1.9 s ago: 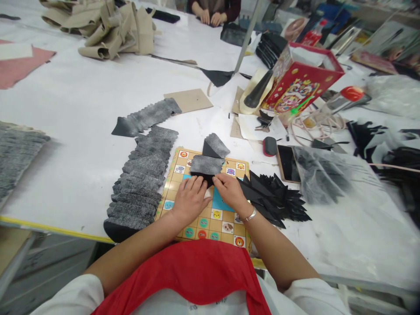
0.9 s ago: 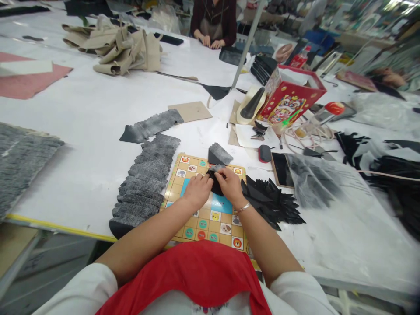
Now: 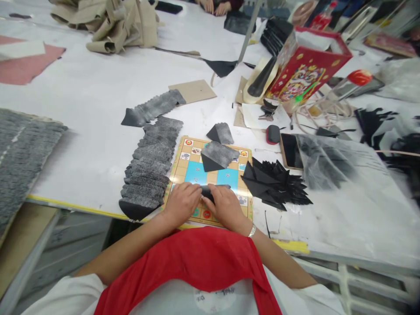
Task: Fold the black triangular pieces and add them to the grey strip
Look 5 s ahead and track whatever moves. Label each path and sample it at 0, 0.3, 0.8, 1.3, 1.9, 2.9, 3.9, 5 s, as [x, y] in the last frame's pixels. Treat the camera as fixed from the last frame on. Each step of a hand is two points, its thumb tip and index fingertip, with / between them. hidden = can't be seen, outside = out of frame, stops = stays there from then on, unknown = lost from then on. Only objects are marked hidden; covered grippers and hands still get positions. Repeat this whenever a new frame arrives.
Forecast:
left hand: [200, 194]/[202, 191] [202, 202]/[204, 193] [200, 201]/[203, 192] [201, 202]/[202, 192] [204, 201]/[203, 185] [200, 195]/[198, 180] [207, 204]/[207, 185] [207, 205]/[207, 185]
right hand: [205, 198]/[208, 187] [210, 187]/[212, 187] [209, 188]/[208, 188] [209, 192]/[204, 186] [210, 192]/[204, 186] [212, 191]/[206, 186] [223, 201]/[216, 194] [212, 200]/[210, 189]

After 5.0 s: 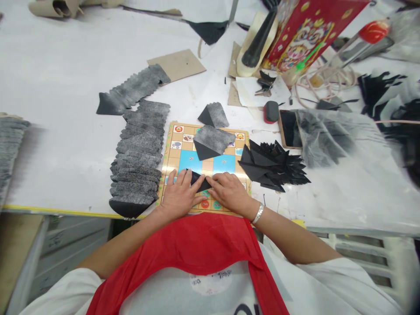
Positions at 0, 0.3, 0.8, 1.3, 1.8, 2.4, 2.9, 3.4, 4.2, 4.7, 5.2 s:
black triangular piece: [201, 182] [200, 182] [200, 184] [202, 185] [214, 179] [259, 160] [258, 162] [251, 165] [249, 166] [248, 167] [270, 164]
left hand: [204, 196]/[203, 176] [201, 194]/[196, 171] [203, 198]/[200, 174] [206, 192]/[197, 177] [205, 174]/[206, 167] [201, 170]/[202, 163] [243, 169]/[250, 165] [242, 168]/[242, 165] [249, 176]/[251, 159] [250, 177]/[251, 157] [217, 174]/[217, 165]
right hand: [209, 190]/[206, 179] [211, 193]/[209, 181] [213, 197]/[211, 185] [213, 185]/[214, 187] [228, 179]/[229, 181] [231, 165]/[228, 163] [271, 161]/[273, 154] [264, 164]/[257, 157] [253, 171]/[251, 162] [254, 171]/[256, 169] [274, 160]/[277, 162]

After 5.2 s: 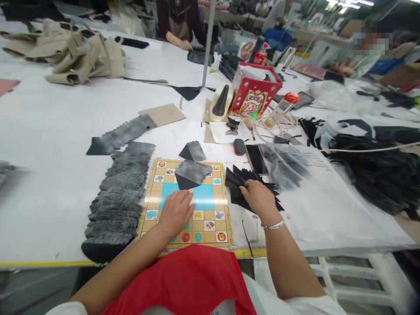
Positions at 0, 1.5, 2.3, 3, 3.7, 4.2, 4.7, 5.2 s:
left hand: [194, 204]/[194, 195] [175, 211]/[180, 204] [184, 215]/[184, 203] [182, 210]/[181, 196] [186, 210]/[183, 192] [185, 213]/[181, 197] stops
right hand: [242, 187]/[246, 188] [189, 220]/[192, 213] [187, 197]/[189, 198] [190, 202]/[185, 196] [190, 200]/[185, 196] [189, 199]/[184, 194] [190, 192]/[190, 189] [183, 191]/[186, 195]

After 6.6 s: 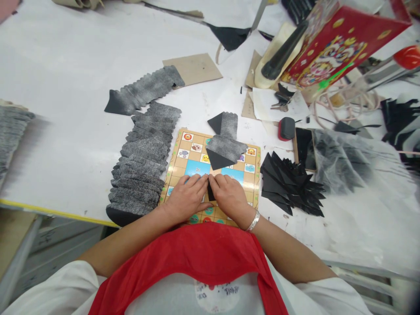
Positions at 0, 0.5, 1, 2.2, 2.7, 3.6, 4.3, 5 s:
black triangular piece: [211, 190] [215, 190] [219, 192] [221, 194] [223, 195] [242, 187] hidden hidden
black triangular piece: hidden hidden hidden hidden hidden hidden [224, 162] [215, 197]
left hand: [211, 203]/[210, 182] [213, 206]/[210, 183] [218, 203]/[217, 181] [229, 219]/[230, 193] [230, 224]/[233, 196] [220, 188]/[223, 178] [224, 179]/[222, 174] [200, 199]/[205, 193]
right hand: [214, 187]/[210, 178] [226, 194]/[219, 186] [232, 200]/[227, 191] [238, 208]/[233, 198] [252, 208]/[244, 197] [265, 204]/[256, 192] [230, 163]/[230, 171] [220, 213]/[221, 208]

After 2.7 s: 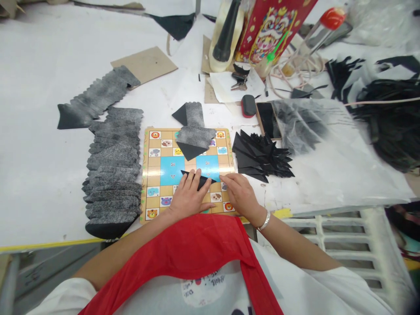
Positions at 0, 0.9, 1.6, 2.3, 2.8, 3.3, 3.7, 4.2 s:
black triangular piece: [201, 181] [217, 168] hidden hidden hidden hidden hidden hidden
black triangular piece: hidden hidden [193, 150] [192, 184] [189, 187] stops
left hand: [213, 204]/[210, 179] [194, 175]/[196, 165] [196, 165]/[194, 161] [177, 189]/[181, 183] [184, 197]/[184, 186] [185, 197]/[184, 186] [185, 195]/[181, 177] [186, 195]/[180, 178]
right hand: [228, 184]/[219, 177] [238, 178]/[229, 170] [198, 149]/[200, 156] [200, 197]/[200, 193] [185, 180]/[190, 176] [189, 184]/[185, 179] stops

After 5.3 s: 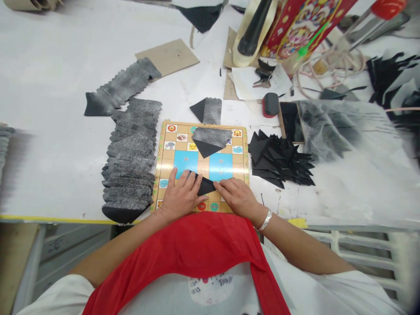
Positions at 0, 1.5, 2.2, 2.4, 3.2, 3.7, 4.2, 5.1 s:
fanned stack of black triangles with grey edges: [211, 141] [211, 141] [211, 141] [211, 141] [210, 142] [210, 147] [207, 150] [206, 150]
black triangular piece: hidden hidden hidden hidden hidden [206, 156] [207, 183] [200, 190]
left hand: [205, 196]/[202, 176] [216, 207]/[216, 183] [216, 207]/[212, 180] [198, 192]/[189, 168] [205, 159]/[206, 161] [207, 171]/[207, 164] [193, 164]/[194, 156] [191, 198]/[194, 190]
right hand: [221, 192]/[213, 185] [229, 195]/[221, 186] [220, 202]/[217, 187] [225, 199]/[219, 187] [252, 158]/[252, 151] [209, 155]/[210, 164] [213, 195]/[214, 187] [200, 184]/[202, 183]

